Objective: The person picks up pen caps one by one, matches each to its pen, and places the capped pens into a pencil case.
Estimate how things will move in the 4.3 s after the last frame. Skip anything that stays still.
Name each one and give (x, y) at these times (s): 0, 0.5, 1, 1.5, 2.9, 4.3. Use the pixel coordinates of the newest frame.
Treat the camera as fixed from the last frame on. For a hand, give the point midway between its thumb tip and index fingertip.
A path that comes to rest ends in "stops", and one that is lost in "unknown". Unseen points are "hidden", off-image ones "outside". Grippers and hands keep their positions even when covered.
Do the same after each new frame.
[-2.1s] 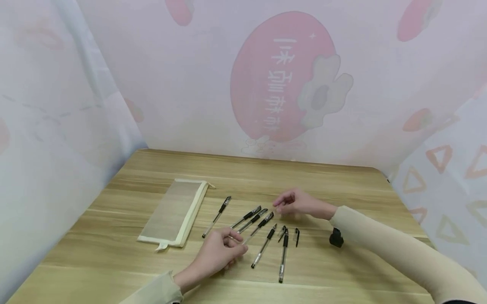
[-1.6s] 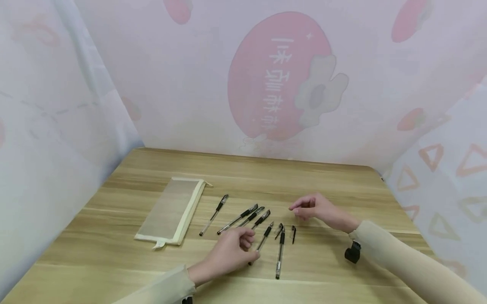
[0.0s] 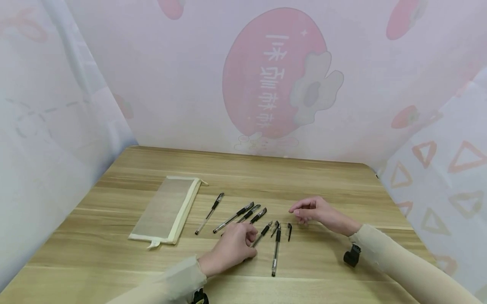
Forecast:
black gel pen with clear barrel: (259, 238) (259, 239) (259, 239) (260, 239) (245, 223) (244, 225)
left hand: (250, 241) (251, 241) (249, 242) (253, 241) (236, 225) (234, 229)
right hand: (286, 211) (287, 210) (287, 211) (287, 211) (273, 217) (267, 223)

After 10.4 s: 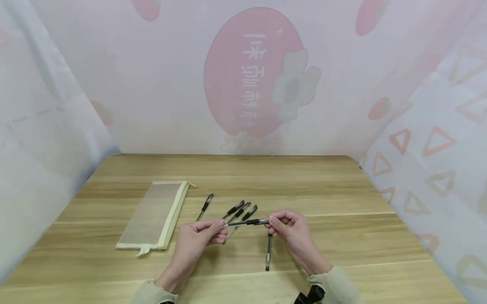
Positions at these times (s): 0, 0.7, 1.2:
black gel pen with clear barrel: (242, 223) (243, 222) (253, 224)
clear pen cap with black clip: (263, 222) (264, 221) (272, 216)
left hand: (218, 223) (218, 223) (232, 232)
right hand: (262, 219) (262, 217) (270, 211)

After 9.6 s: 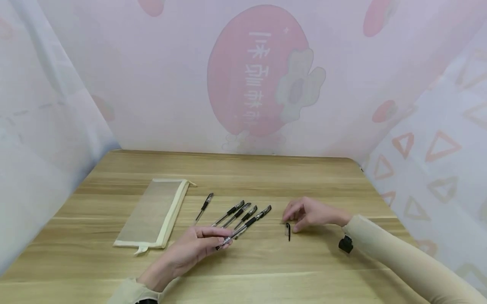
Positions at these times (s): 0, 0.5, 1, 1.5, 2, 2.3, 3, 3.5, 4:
clear pen cap with black clip: (288, 231) (283, 230) (284, 213) (286, 220) (293, 209) (280, 213) (275, 216) (272, 218) (272, 220)
right hand: (281, 225) (280, 226) (281, 212) (286, 220) (293, 211) (279, 213) (274, 216) (271, 219) (270, 219)

